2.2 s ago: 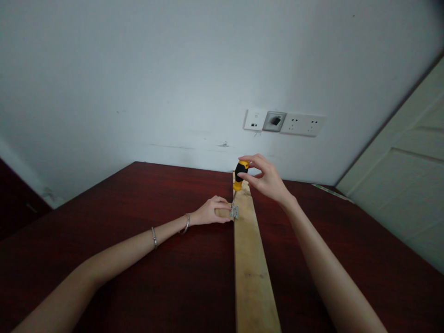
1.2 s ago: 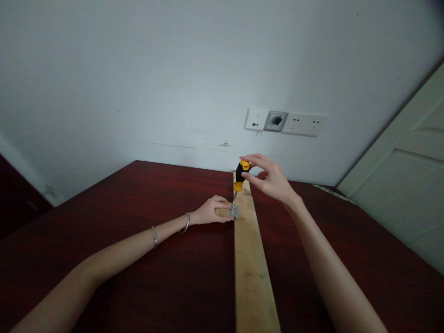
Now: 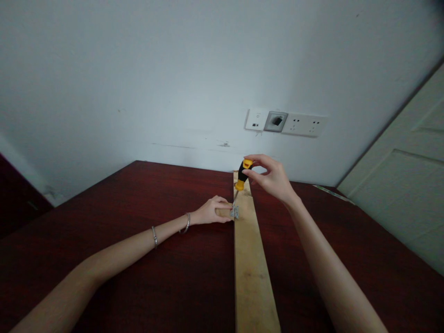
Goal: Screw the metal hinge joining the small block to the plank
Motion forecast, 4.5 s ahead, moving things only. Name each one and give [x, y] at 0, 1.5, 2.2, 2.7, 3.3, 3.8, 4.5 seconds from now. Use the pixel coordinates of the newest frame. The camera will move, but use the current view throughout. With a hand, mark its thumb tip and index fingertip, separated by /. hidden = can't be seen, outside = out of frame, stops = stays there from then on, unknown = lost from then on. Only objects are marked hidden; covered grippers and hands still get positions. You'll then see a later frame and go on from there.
yellow and black screwdriver: [241, 181] [242, 186] [241, 189] stops
left hand: [229, 222]/[233, 210] [230, 223]/[232, 201] stops
right hand: [245, 172]/[244, 160] [249, 178]/[247, 163] [247, 181]/[244, 166] [244, 181]/[243, 167] [245, 183]/[241, 169] [248, 183]/[242, 169] [243, 186]/[242, 172]

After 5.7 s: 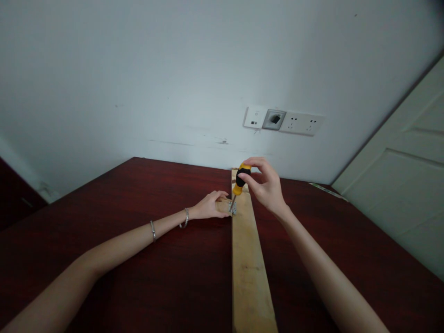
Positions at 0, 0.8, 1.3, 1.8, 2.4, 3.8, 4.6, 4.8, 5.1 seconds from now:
right hand: [242, 175]/[243, 167] [242, 177]/[241, 158] [244, 174]/[240, 159] [243, 178]/[243, 160] [240, 178]/[247, 161] [247, 173]/[243, 164] [246, 174]/[241, 156] [240, 177]/[241, 164] [246, 174]/[243, 160]

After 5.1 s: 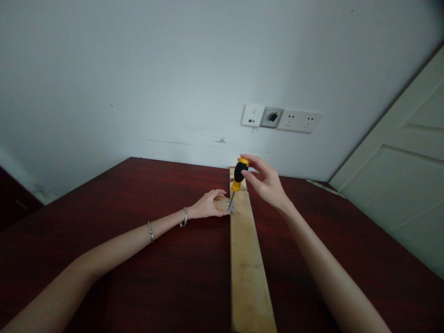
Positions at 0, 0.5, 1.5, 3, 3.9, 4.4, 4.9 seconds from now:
yellow and black screwdriver: [237, 182] [240, 182] [241, 181] [240, 182] [241, 182] [245, 177] [261, 182]
left hand: [226, 216]/[227, 195] [227, 216]/[227, 195] [227, 216]/[227, 196] [226, 215]/[228, 208] [225, 215]/[228, 209] [225, 215]/[228, 210] [225, 218]/[230, 195]
right hand: [244, 172]/[240, 159] [241, 172]/[244, 159] [242, 171]/[245, 159] [241, 173]/[242, 162] [243, 169]/[245, 159] [250, 164]/[253, 153] [263, 160]/[262, 166]

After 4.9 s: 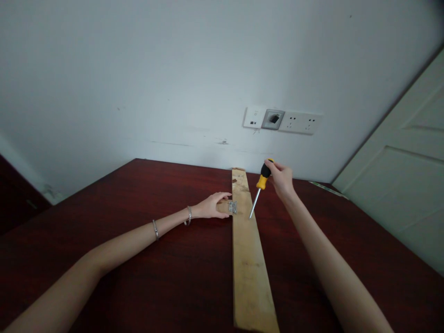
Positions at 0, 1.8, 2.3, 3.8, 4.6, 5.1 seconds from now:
yellow and black screwdriver: [262, 182] [264, 199] [267, 193] [279, 190] [288, 160] [261, 149]
long wooden plank: [247, 246] [243, 240] [242, 235] [240, 230] stops
small wooden block with metal hinge: [224, 206] [220, 208] [218, 205] [216, 201] stops
right hand: [265, 161]/[263, 166] [250, 180]/[249, 186] [253, 173]/[251, 178] [264, 165]/[262, 168] [289, 151]/[299, 127] [263, 143]/[272, 122]

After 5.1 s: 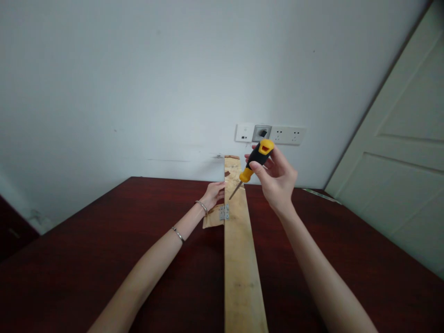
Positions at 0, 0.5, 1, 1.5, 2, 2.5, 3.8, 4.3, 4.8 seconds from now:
yellow and black screwdriver: [250, 167] [240, 177] [239, 176] [237, 178] [235, 179] [234, 181] [234, 183] stops
left hand: [230, 184]/[230, 184] [230, 185]/[231, 184] [229, 187]/[231, 185] [229, 189]/[230, 187] [229, 189]/[230, 187] [229, 189]/[230, 188] [229, 192]/[230, 191] stops
right hand: [251, 163]/[258, 143] [239, 172]/[245, 151] [239, 171]/[244, 150] [236, 173]/[241, 152] [234, 174]/[240, 154] [233, 176]/[236, 155] [239, 169]/[235, 160] [237, 170]/[236, 164] [235, 174]/[235, 165]

